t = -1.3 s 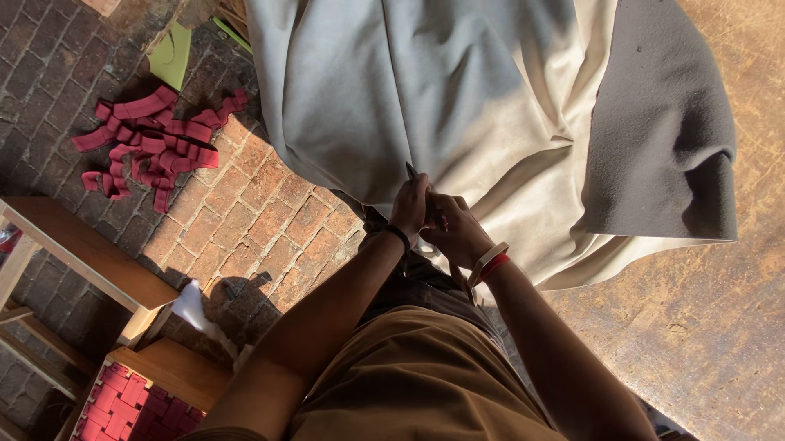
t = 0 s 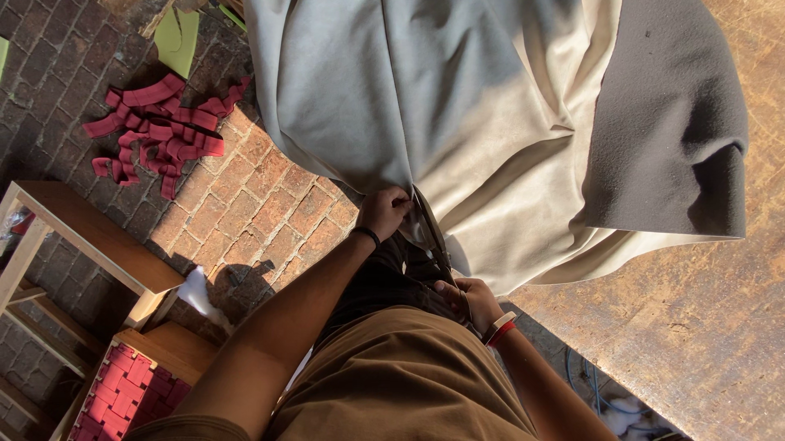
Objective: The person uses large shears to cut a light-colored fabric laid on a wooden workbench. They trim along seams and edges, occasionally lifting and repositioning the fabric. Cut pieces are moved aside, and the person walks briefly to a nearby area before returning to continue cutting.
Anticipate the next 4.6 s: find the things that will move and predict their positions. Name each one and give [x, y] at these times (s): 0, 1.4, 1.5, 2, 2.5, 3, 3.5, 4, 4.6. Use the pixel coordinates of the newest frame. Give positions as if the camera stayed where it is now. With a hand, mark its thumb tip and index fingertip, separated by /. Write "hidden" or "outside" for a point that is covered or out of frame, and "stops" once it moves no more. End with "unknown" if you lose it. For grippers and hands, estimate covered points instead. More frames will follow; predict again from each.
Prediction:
large metal shears: [439, 249] [425, 223] [425, 222] [424, 217] [424, 212] [421, 206] [421, 211] [421, 206] [414, 198]
light fabric with dark gray backing: [497, 123] [494, 115] [493, 113] [489, 109] [488, 104] [485, 98] [485, 103] [486, 102] [486, 97]
left hand: [411, 203]/[408, 199] [405, 209]/[411, 207] [406, 210]/[410, 208] [408, 215]/[411, 207] [412, 218]/[410, 211] [411, 213]/[409, 209] [411, 218]/[407, 215] stops
right hand: [439, 282]/[445, 302] [422, 259]/[419, 272] [423, 256]/[419, 271] [416, 254]/[416, 270] [414, 250]/[416, 265] [415, 246]/[414, 258] [414, 253]/[413, 263] [416, 243]/[411, 257] [408, 233]/[406, 253]

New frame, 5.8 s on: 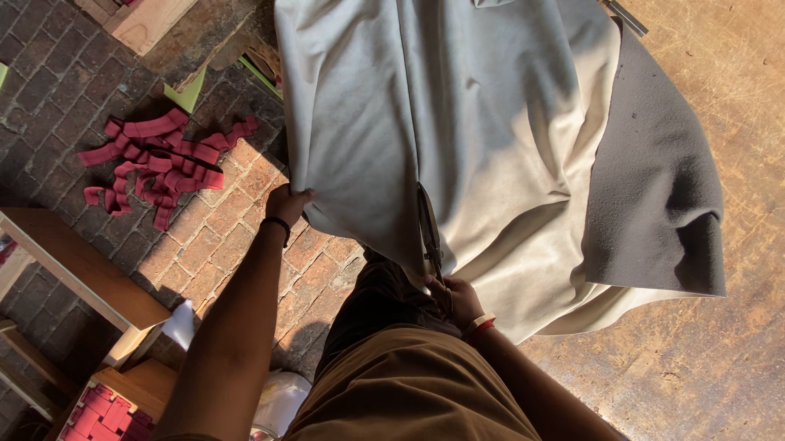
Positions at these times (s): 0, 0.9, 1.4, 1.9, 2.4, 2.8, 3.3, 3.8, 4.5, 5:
large metal shears: [433, 245] [418, 245] [418, 251] [417, 257] [420, 255] [420, 255] [423, 250] [423, 243] [418, 235] [416, 235]
light fabric with dark gray backing: [494, 147] [492, 153] [489, 156] [473, 150] [476, 150] [474, 149] [479, 153] [477, 154] [474, 152] [474, 147]
left hand: [316, 189]/[309, 191] [398, 217]/[401, 196] [429, 188]/[457, 158] [437, 188]/[481, 141] [439, 189]/[481, 141] [444, 185]/[484, 139] [405, 213]/[397, 210] [412, 213]/[408, 214] [405, 219]/[405, 219] [403, 221]/[402, 220]
right hand: [429, 277]/[430, 295] [408, 277]/[404, 288] [408, 283]/[410, 305] [403, 292]/[408, 312] [408, 291]/[411, 306] [405, 288]/[409, 305] [415, 288]/[418, 310] [414, 280]/[417, 300] [406, 274]/[411, 292] [399, 273]/[404, 293]

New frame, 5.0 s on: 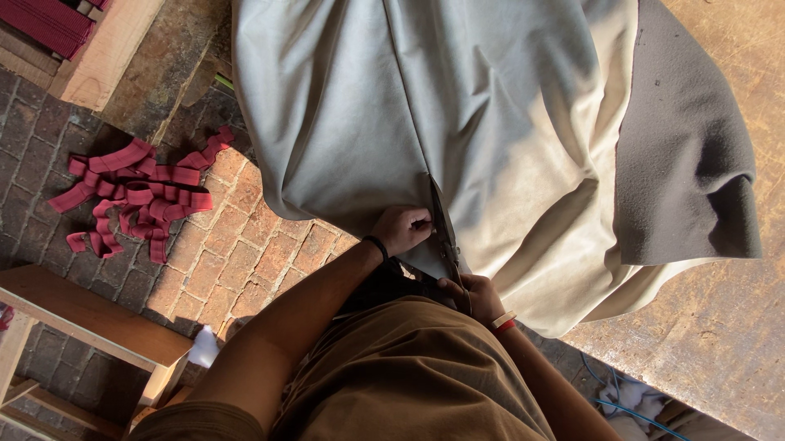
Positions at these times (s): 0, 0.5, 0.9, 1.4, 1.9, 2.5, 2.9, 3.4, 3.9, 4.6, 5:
large metal shears: [448, 239] [447, 236] [450, 239] [485, 172] [503, 144] [500, 171] [494, 214] [479, 223] [493, 247] [480, 280] [462, 276]
light fabric with dark gray backing: [493, 141] [491, 137] [492, 137] [492, 128] [495, 130] [498, 144] [499, 146] [505, 148] [512, 150] [511, 159] [513, 166]
left hand: [432, 227]/[430, 226] [432, 230]/[429, 227] [432, 229]/[431, 225] [301, 174]/[258, 175] [276, 220]/[272, 231] [414, 191]/[420, 162] [448, 204]/[455, 157] [442, 218]/[419, 174] [443, 222]/[416, 174] [434, 240]/[421, 240] [428, 237]/[422, 236]
right hand: [440, 281]/[445, 296] [441, 277]/[446, 295] [446, 282]/[450, 298] [455, 217]/[485, 223] [484, 188]/[487, 191] [480, 213]/[490, 216] [464, 256]/[492, 261] [475, 265]/[491, 260] [511, 287]/[512, 279] [488, 322]/[485, 323] [471, 308]/[480, 324]

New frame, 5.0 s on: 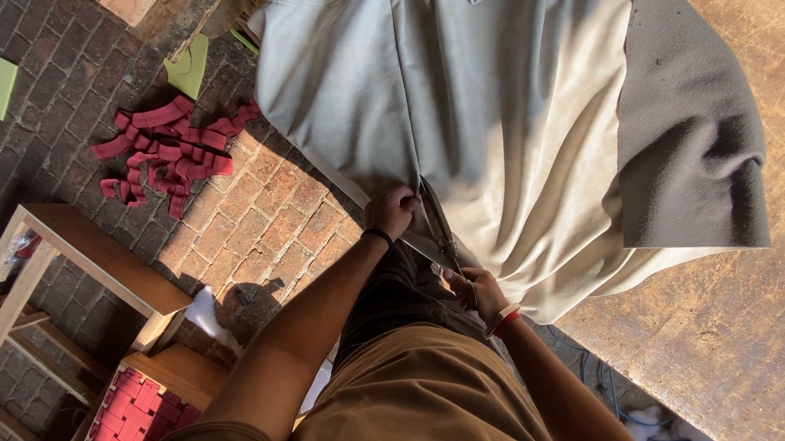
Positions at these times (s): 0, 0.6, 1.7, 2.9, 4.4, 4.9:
large metal shears: [444, 239] [436, 236] [435, 229] [431, 210] [435, 223] [422, 240]
light fabric with dark gray backing: [509, 135] [507, 134] [507, 130] [505, 123] [507, 114] [479, 135]
left hand: [417, 199]/[412, 199] [415, 200]/[414, 201] [415, 202]/[415, 203] [414, 204]/[415, 202] [408, 149]/[417, 144] [428, 160]/[463, 124]
right hand: [448, 270]/[457, 293] [429, 276]/[433, 289] [428, 268]/[435, 284] [424, 248]/[431, 267] [434, 257]/[431, 271] [407, 273]/[406, 282]

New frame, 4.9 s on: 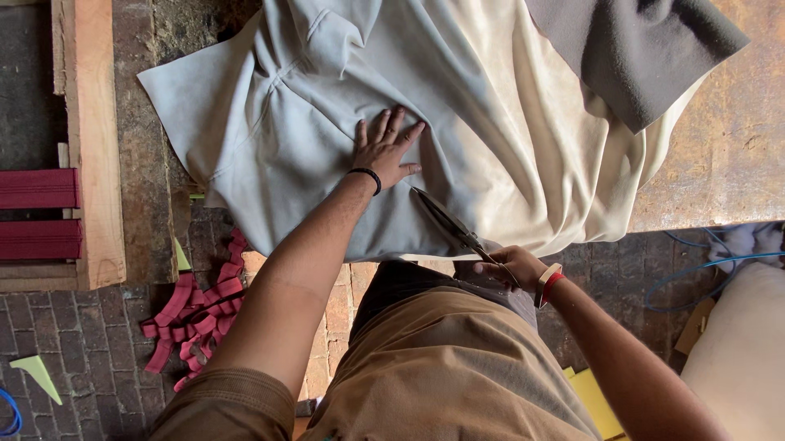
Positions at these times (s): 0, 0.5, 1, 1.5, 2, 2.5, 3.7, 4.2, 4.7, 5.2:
large metal shears: [464, 233] [466, 227] [461, 225] [451, 223] [445, 218] [441, 217] [436, 215] [435, 212] stops
left hand: [418, 170]/[422, 122] [397, 195]/[416, 144] [395, 197]/[415, 143] [394, 197]/[415, 143] [393, 198]/[415, 142] [396, 190]/[362, 139] [384, 204]/[364, 182] [276, 207]/[270, 217] [334, 179]/[337, 170] [379, 187]/[382, 145]
right hand: [476, 268]/[478, 273] [491, 257]/[507, 270] [480, 258]/[481, 263] [472, 253]/[470, 258] [464, 249]/[463, 256] [460, 248]/[462, 253] [449, 246]/[454, 254] [448, 242]/[454, 252] [448, 246]/[455, 257] [445, 244]/[459, 257]

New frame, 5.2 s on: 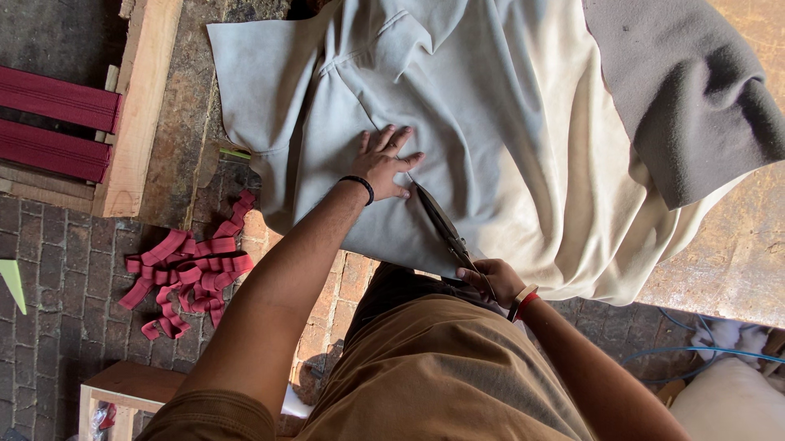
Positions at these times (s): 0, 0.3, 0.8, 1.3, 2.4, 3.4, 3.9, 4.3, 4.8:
large metal shears: [450, 236] [450, 238] [447, 237] [444, 232] [436, 218] [432, 209] [430, 206] [430, 204] [426, 199]
left hand: [408, 198]/[422, 157] [407, 176]/[399, 161] [418, 207]/[414, 212] [420, 212]/[416, 212] [421, 216]/[416, 217] [426, 219]/[418, 223] [425, 223]/[419, 223] stops
right hand: [458, 272]/[467, 288] [456, 275]/[458, 285] [455, 273]/[455, 282] [450, 270]/[456, 284] [444, 260]/[453, 278] [441, 249]/[453, 269] [439, 247]/[451, 267] [438, 241]/[450, 263] [436, 236]/[449, 259]

